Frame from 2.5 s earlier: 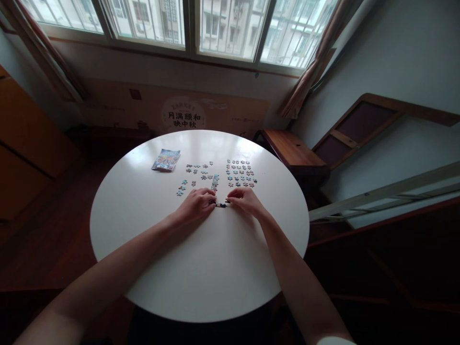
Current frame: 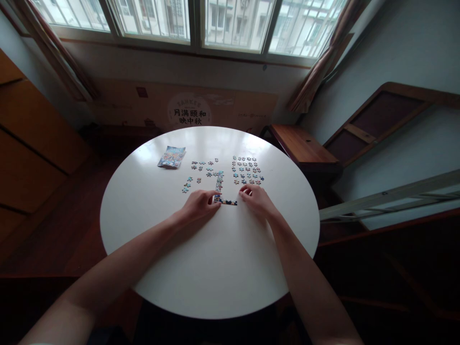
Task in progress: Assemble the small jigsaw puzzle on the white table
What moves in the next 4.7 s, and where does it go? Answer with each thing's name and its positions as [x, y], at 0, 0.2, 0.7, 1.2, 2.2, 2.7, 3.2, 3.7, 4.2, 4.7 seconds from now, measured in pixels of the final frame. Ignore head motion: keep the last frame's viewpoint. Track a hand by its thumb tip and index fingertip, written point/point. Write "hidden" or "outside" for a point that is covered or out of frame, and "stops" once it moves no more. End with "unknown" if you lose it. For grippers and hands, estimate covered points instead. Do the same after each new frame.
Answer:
dark jigsaw corner piece: [194, 163] [194, 163] [194, 163] [194, 163] [194, 163] [194, 163] [193, 157] [192, 158] [235, 182] [236, 201]
left hand: [218, 203]/[221, 196] [218, 203]/[221, 198] [219, 203]/[221, 199] [219, 202]/[221, 199] [219, 202]/[221, 196] [198, 179]/[194, 187] [172, 167]/[172, 173] [178, 167]/[178, 175] [216, 196]/[221, 187] [221, 210]/[230, 204]
right hand: [241, 194]/[240, 195] [241, 194]/[239, 194] [240, 194]/[239, 194] [240, 194]/[240, 194] [240, 193]/[239, 194] [222, 178]/[221, 178] [192, 162]/[194, 160] [193, 160]/[190, 158] [237, 183]/[235, 182] [236, 199]/[236, 200]

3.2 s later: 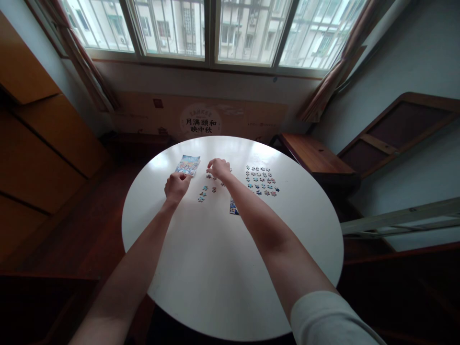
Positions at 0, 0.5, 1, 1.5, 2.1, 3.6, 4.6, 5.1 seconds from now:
dark jigsaw corner piece: [208, 167] [208, 167] [252, 194] [253, 213] [253, 215] [257, 216] stops
left hand: [189, 176]/[188, 182] [196, 176]/[195, 185] [233, 207]/[237, 198] [238, 222]/[247, 216] [239, 226]/[248, 220] [235, 214]/[239, 204] stops
right hand: [207, 171]/[209, 169] [208, 170]/[205, 167] [254, 195]/[252, 194] [253, 211]/[252, 212] [254, 214]/[254, 215] [259, 207]/[257, 207] stops

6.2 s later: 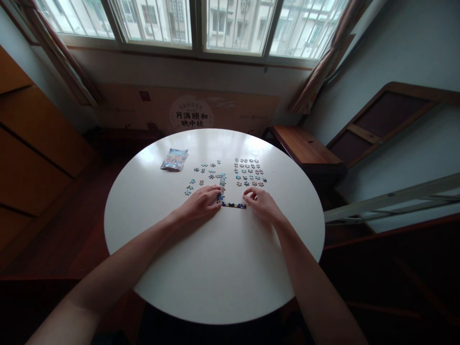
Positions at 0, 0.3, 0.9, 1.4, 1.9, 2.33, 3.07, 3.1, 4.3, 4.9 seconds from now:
purple patterned jigsaw piece: [213, 165] [213, 165] [213, 165] [213, 165] [213, 165] [212, 165] [244, 194] [243, 196] [242, 202] [242, 202]
left hand: [221, 205]/[224, 193] [220, 204]/[225, 192] [220, 206]/[224, 206] [219, 204]/[222, 205] [219, 206]/[209, 211] [219, 205]/[210, 210] [220, 208]/[213, 211] [220, 208]/[214, 211] [227, 220]/[233, 210] [227, 220]/[233, 209]
right hand: [245, 197]/[244, 197] [245, 197]/[244, 197] [245, 197]/[244, 197] [245, 194]/[244, 195] [219, 169]/[217, 170] [212, 165]/[212, 165] [243, 193]/[243, 190] [243, 195]/[243, 192] [242, 202]/[242, 201] [241, 202]/[240, 201]

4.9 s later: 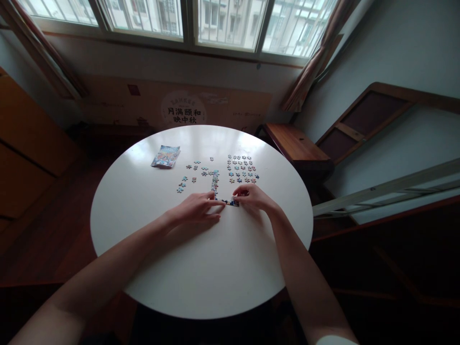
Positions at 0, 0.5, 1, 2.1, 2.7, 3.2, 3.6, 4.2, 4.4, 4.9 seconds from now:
left hand: [219, 216]/[225, 206] [220, 216]/[225, 206] [215, 208]/[221, 203] [218, 215]/[226, 202] [213, 199]/[214, 187] [214, 200]/[215, 191] stops
right hand: [233, 199]/[233, 198] [234, 199]/[232, 198] [239, 191]/[238, 192] [238, 185]/[237, 186] [237, 191]/[235, 192] [238, 193]/[237, 196] stops

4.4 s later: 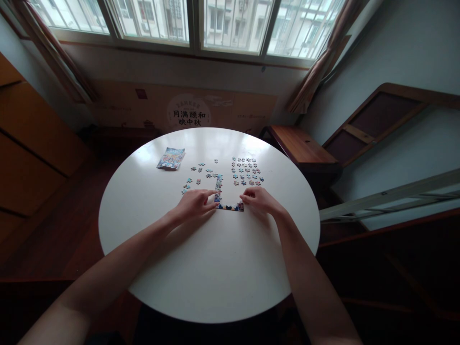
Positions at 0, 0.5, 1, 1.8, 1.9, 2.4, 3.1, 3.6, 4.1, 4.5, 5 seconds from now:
small multicolored jigsaw piece: [216, 161] [216, 161] [216, 161] [216, 161] [216, 161] [216, 161] [236, 184] [239, 197] [238, 201] stops
right hand: [241, 196]/[244, 203] [240, 197]/[242, 200] [240, 197]/[242, 200] [234, 174]/[233, 174] [228, 168]/[227, 168] [216, 161]/[216, 161] [236, 184]/[238, 183] [240, 197]/[240, 197] [238, 201]/[239, 201] stops

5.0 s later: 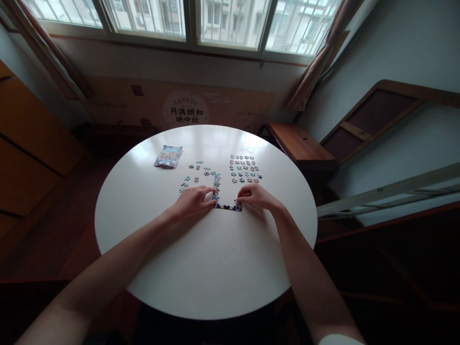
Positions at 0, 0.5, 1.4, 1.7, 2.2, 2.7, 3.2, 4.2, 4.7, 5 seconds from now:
left hand: [216, 201]/[217, 192] [215, 202]/[217, 192] [216, 202]/[216, 193] [216, 203]/[216, 194] [215, 204]/[216, 193] [216, 202]/[217, 195] [212, 198]/[216, 193] [213, 199]/[207, 203] [213, 197]/[203, 205] [217, 200]/[205, 210]
right hand: [236, 200]/[238, 200] [239, 191]/[239, 193] [236, 199]/[237, 200] [237, 200]/[237, 201] [236, 196]/[237, 199] stops

